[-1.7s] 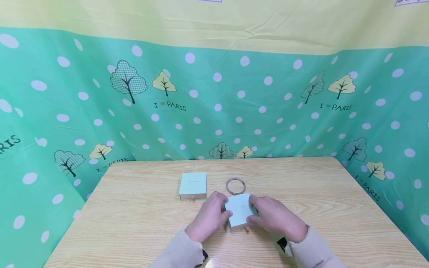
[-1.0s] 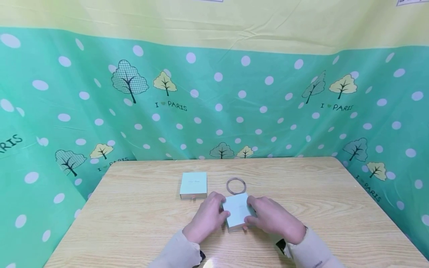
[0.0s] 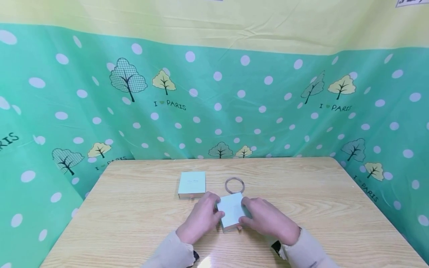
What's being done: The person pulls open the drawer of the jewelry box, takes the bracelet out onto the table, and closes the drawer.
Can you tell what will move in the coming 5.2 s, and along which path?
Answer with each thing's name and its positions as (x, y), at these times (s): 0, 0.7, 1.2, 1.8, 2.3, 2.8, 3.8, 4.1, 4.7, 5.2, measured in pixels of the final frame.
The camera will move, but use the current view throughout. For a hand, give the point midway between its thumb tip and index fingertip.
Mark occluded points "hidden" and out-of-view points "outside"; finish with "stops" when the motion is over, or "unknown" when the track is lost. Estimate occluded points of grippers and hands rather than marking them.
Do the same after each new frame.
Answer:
light blue jewelry box with drawer: (231, 211) (229, 212) (229, 212) (227, 212) (223, 212) (220, 213) (216, 214) (215, 214) (212, 216) (210, 216)
left hand: (219, 210) (217, 210) (217, 210) (215, 210) (211, 211) (208, 211) (203, 214) (201, 215) (199, 217) (196, 219)
right hand: (238, 215) (236, 216) (236, 215) (234, 214) (230, 215) (227, 216) (222, 216) (220, 217) (218, 218) (216, 217)

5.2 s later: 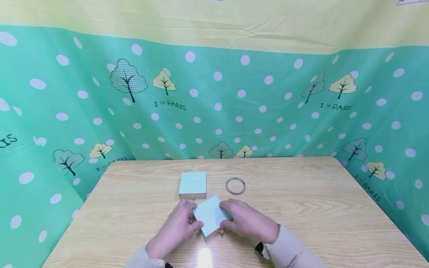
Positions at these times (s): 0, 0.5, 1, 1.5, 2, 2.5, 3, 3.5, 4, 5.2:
light blue jewelry box with drawer: (211, 217) (210, 217) (208, 218) (206, 218) (205, 218) (204, 218) stops
left hand: (197, 219) (195, 220) (193, 220) (193, 221) (192, 221) (191, 222) (191, 223) stops

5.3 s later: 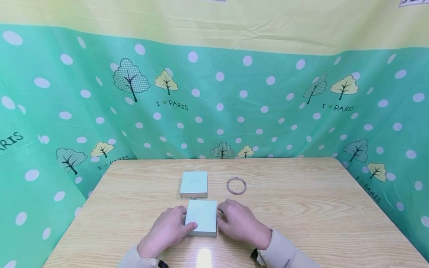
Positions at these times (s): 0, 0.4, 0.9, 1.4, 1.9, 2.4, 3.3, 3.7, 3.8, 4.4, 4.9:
light blue jewelry box with drawer: (202, 217) (200, 217) (197, 217) (195, 217) stops
left hand: (190, 224) (189, 225) (185, 224) (182, 225) (180, 224) (178, 224) (180, 219) stops
right hand: (216, 218) (214, 219) (211, 219) stops

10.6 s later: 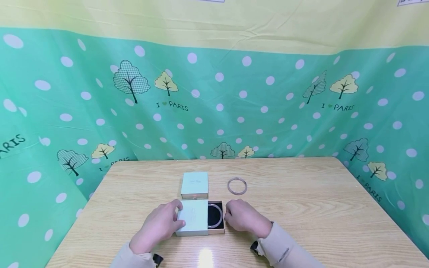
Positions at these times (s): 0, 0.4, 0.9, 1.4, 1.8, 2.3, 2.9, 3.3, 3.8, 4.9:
right hand: (227, 219) (227, 219) (229, 219) (231, 218) (233, 218) (234, 219) (233, 216) (227, 208) (213, 212) (208, 216)

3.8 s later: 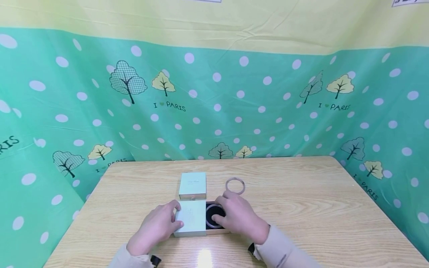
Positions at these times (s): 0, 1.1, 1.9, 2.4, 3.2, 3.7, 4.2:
right hand: (211, 212) (207, 216) (208, 221) (208, 221) (207, 220) stops

